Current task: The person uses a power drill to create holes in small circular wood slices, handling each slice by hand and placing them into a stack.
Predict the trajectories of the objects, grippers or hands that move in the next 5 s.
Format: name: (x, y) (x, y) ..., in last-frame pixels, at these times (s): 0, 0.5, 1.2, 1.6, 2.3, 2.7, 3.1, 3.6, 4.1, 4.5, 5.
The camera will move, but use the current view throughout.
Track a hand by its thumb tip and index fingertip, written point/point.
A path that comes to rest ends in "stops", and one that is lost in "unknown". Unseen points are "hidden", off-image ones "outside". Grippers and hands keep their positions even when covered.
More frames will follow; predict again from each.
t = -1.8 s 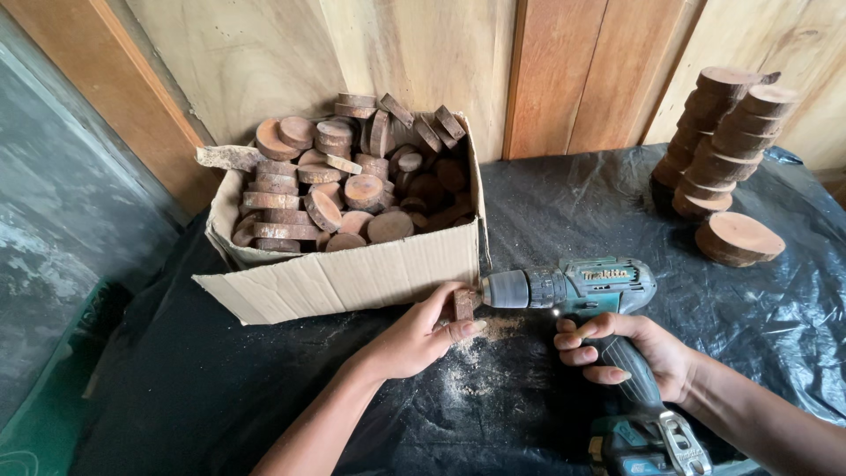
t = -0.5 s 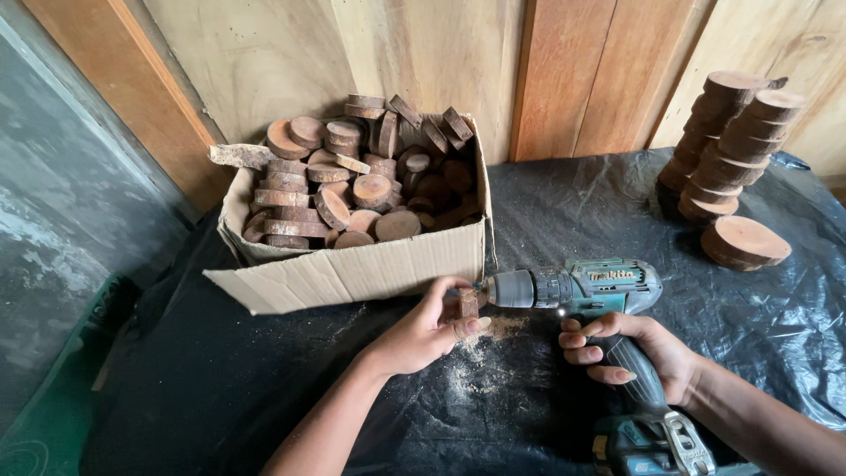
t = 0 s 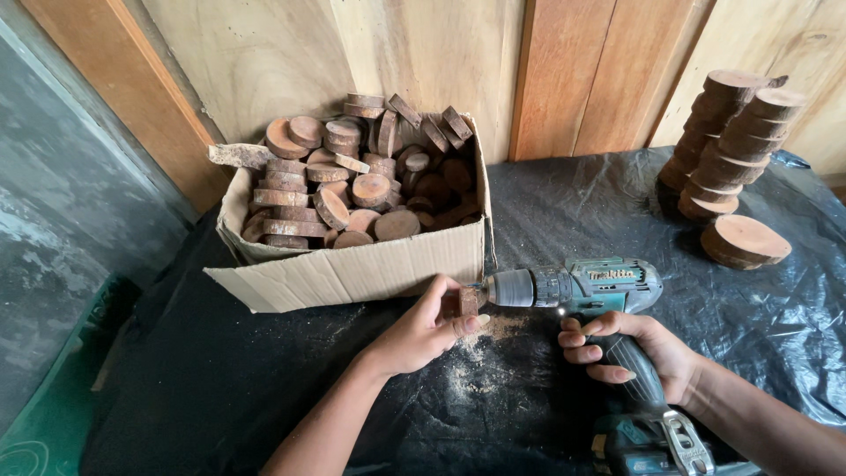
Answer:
left hand: (478, 323)/(469, 310) (478, 323)/(472, 307) (482, 327)/(490, 298) stops

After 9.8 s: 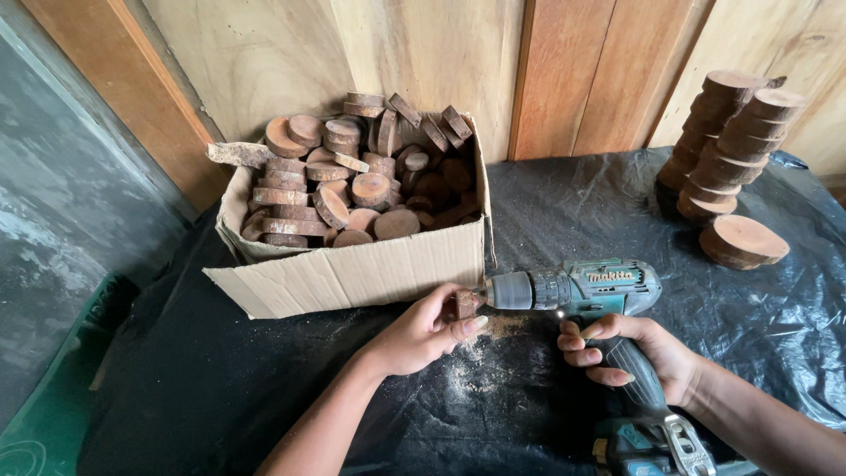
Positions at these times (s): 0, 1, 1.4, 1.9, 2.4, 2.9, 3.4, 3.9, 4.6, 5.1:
thick round wood slice: (465, 304) (465, 304) (468, 309) (469, 310) (466, 307) (464, 304) (464, 302) (465, 301) (458, 317) (451, 325)
left hand: (478, 327)/(483, 308) (478, 328)/(484, 302) (486, 332)/(493, 302) (484, 332)/(492, 303) (478, 331)/(483, 307) (476, 325)/(479, 309) (473, 325)/(477, 310) (473, 322)/(474, 309) (451, 324)/(487, 312) (462, 304)/(476, 329)
right hand: (593, 338)/(579, 336) (593, 337)/(578, 334) (593, 339)/(577, 336) (593, 339)/(578, 337) (594, 339)/(578, 336) (594, 338)/(579, 336) (596, 338)/(581, 335) (599, 337)/(580, 332) (600, 333)/(572, 330) (589, 336)/(562, 335)

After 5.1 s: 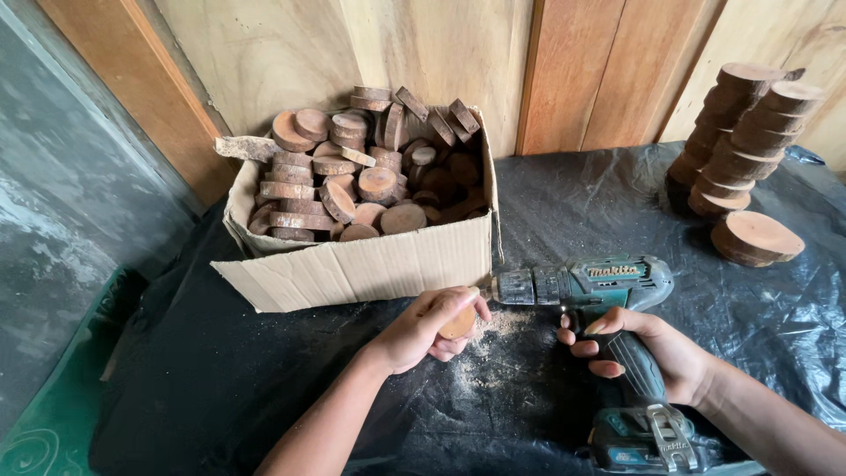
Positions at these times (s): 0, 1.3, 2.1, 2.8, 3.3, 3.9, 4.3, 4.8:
teal cordless power drill: (611, 290) (593, 296) stops
thick round wood slice: (457, 320) (453, 300) (477, 304) (647, 214) (792, 204) (758, 225) (767, 226) (767, 226)
left hand: (468, 299)/(482, 324) (439, 273)/(463, 288) (491, 337)/(471, 271) (484, 323)/(447, 244) (463, 298)/(436, 243) (454, 291)/(430, 248) (428, 268)/(411, 234) (382, 169)/(376, 153)
right hand: (597, 332)/(569, 331) (591, 324)/(607, 334) (480, 339)/(492, 297) (615, 228)/(631, 217) (749, 213)/(785, 217) (731, 233)/(782, 221) (626, 330)/(688, 376) (598, 345)/(636, 347)

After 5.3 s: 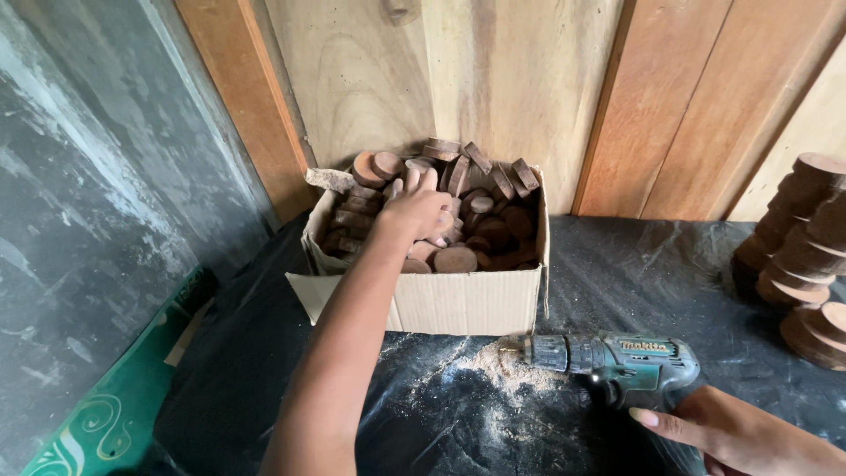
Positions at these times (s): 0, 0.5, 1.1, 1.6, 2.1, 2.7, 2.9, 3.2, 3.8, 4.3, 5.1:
teal cordless power drill: (640, 365) (637, 367) (639, 365) (658, 369) (698, 369) (650, 358) (665, 353) (661, 367) (672, 370) stops
round wood slice with bark edge: (442, 222) (468, 227) (451, 244) (479, 337) (491, 343) (492, 343) (491, 344) (501, 349) (500, 355) stops
left hand: (439, 215)/(441, 220) (448, 238)/(474, 194) (472, 240)/(475, 209) (498, 344)/(501, 319) (508, 317)/(509, 331) (489, 321)/(505, 330) (492, 331)/(503, 326) (500, 332)/(514, 337) (502, 331)/(517, 340) (503, 333)/(513, 348) (505, 339)/(515, 352)
right hand: (631, 416)/(636, 397) (640, 399)/(655, 415) (633, 387)/(614, 396) (660, 396)/(631, 395) (714, 393)/(653, 382) (662, 387)/(597, 402) (673, 383)/(609, 384) (661, 388)/(615, 406) (667, 397)/(621, 405) (651, 402)/(621, 413) (652, 412)/(611, 394)

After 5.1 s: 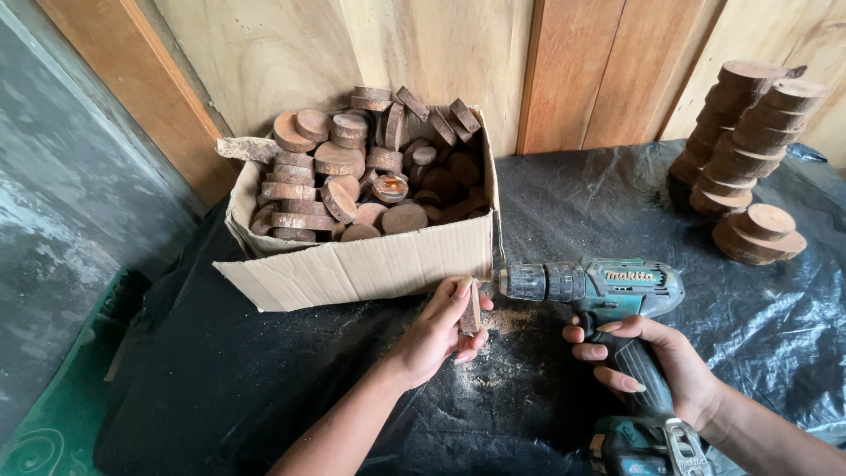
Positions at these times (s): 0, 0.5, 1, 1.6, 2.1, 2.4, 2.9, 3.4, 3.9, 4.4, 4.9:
right hand: (610, 332)/(572, 323) (608, 332)/(572, 327) (608, 333)/(576, 330) (607, 336)/(577, 338) (609, 337)/(580, 336) (605, 330)/(580, 338) (609, 336)/(573, 335) (610, 338)/(576, 331) stops

